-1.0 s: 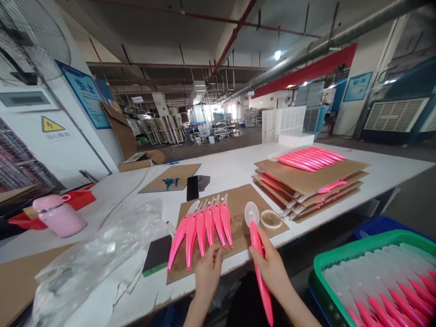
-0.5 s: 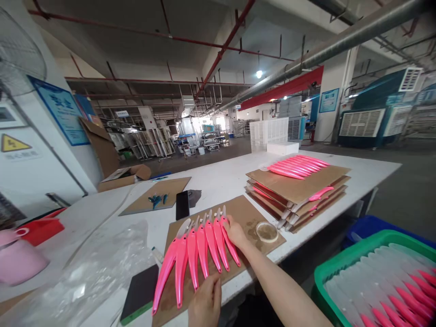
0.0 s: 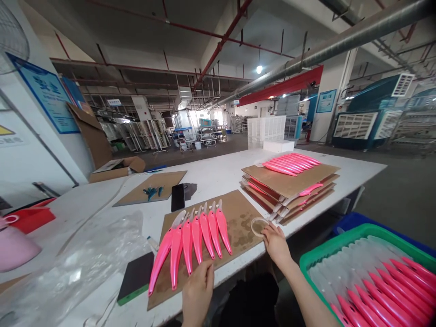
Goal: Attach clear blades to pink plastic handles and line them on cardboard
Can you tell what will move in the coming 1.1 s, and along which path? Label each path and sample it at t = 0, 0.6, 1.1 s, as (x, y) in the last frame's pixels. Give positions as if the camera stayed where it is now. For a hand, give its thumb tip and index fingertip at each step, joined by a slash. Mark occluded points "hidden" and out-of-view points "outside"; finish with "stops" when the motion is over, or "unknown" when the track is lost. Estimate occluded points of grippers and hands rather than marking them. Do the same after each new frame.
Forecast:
roll of white tape: (260, 227) (260, 315) (272, 316)
left hand: (211, 267)/(213, 265) outside/(252, 296) outside
right hand: (266, 237)/(259, 236) outside outside/(261, 321)

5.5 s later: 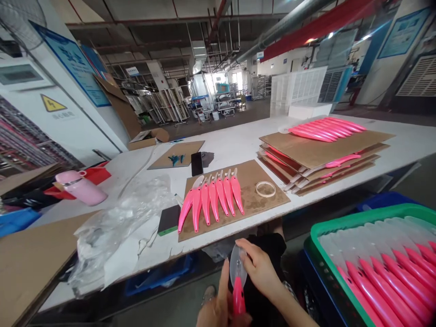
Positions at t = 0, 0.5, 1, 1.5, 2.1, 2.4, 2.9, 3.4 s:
pink plastic handle with clear blade: (238, 291) (249, 303) (248, 302) (248, 297) stops
right hand: (243, 254)/(233, 243) (256, 265)/(247, 253) (254, 263)/(249, 267) stops

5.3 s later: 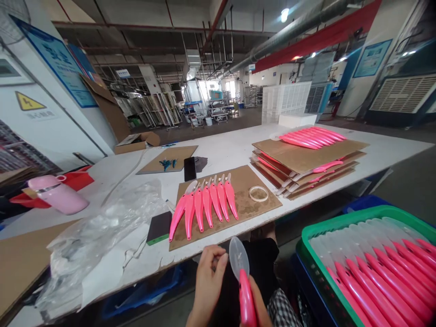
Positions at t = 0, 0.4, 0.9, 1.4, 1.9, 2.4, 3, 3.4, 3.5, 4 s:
pink plastic handle with clear blade: (245, 289) (249, 214) (234, 190) stops
roll of white tape: (258, 193) (258, 193) (258, 193) (259, 201) (254, 254) (262, 267) (274, 275) (275, 277) (275, 278) (274, 281)
left hand: (223, 253)/(225, 254) (209, 226)/(209, 229) (208, 228)/(209, 230) (208, 227)/(209, 230) (237, 273)/(236, 252) (249, 280)/(252, 284) (253, 284)/(256, 276) (254, 284)/(258, 289) (254, 285)/(258, 290) (253, 287)/(257, 298)
right hand: (243, 303)/(246, 273) (245, 206)/(246, 190) (230, 182)/(231, 179) (266, 210)/(258, 213) (254, 273)/(249, 272) (260, 290)/(250, 271) (267, 280)/(259, 282) (265, 282)/(259, 286) (265, 283)/(260, 288) (268, 286)/(263, 292)

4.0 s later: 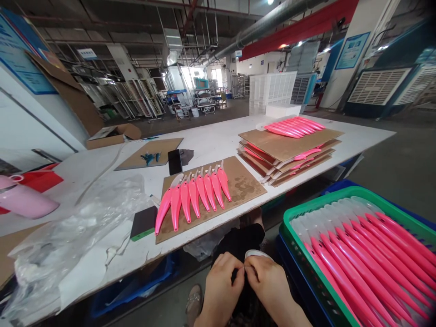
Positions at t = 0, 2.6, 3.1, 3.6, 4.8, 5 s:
pink plastic handle with clear blade: hidden (233, 180) (231, 223) (229, 273) (231, 275) (231, 277)
roll of white tape: (258, 260) (244, 182) stops
right hand: (252, 265)/(248, 271) (241, 194)/(240, 190) unknown

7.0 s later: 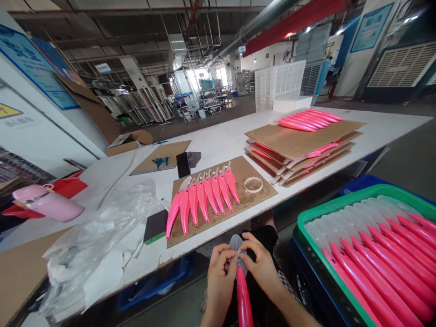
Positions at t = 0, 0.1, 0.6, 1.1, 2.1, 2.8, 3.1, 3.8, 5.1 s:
pink plastic handle with clear blade: (242, 285) (241, 285) (241, 292) (242, 290) (245, 291) (259, 252) (264, 239) (238, 182) (237, 182)
roll of white tape: (253, 184) (253, 184) (253, 184) (253, 184) (253, 184) (253, 184) (253, 184) (253, 184) (252, 176)
left hand: (235, 257)/(239, 258) (234, 257)/(238, 257) (234, 255)/(238, 256) (234, 256)/(239, 256) (234, 256)/(237, 244) (230, 235)/(215, 210) (228, 236)/(214, 210) (224, 234)/(215, 209) (224, 227)/(216, 211)
right hand: (244, 255)/(239, 249) (242, 254)/(237, 244) (244, 247)/(240, 254) (242, 252)/(240, 257) (247, 325)/(255, 283) unknown

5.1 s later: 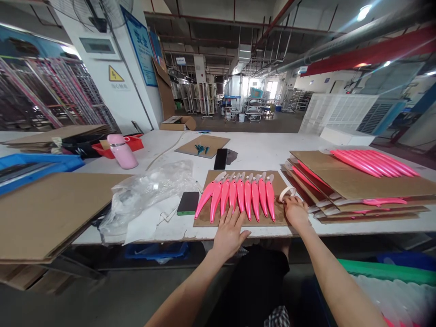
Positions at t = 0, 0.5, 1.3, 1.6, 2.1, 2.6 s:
roll of white tape: (287, 194) (285, 210) (283, 281) (286, 286) (294, 287) (297, 302)
left hand: (247, 232)/(245, 213) (249, 232)/(243, 210) (275, 290)/(276, 260) (274, 289)/(282, 272) (282, 292)/(287, 300) (275, 284)/(282, 279)
right hand: (286, 205)/(284, 203) (284, 216)/(283, 219) (288, 300)/(279, 290) (287, 308)/(278, 298) (290, 298)/(286, 289) (299, 303)/(291, 299)

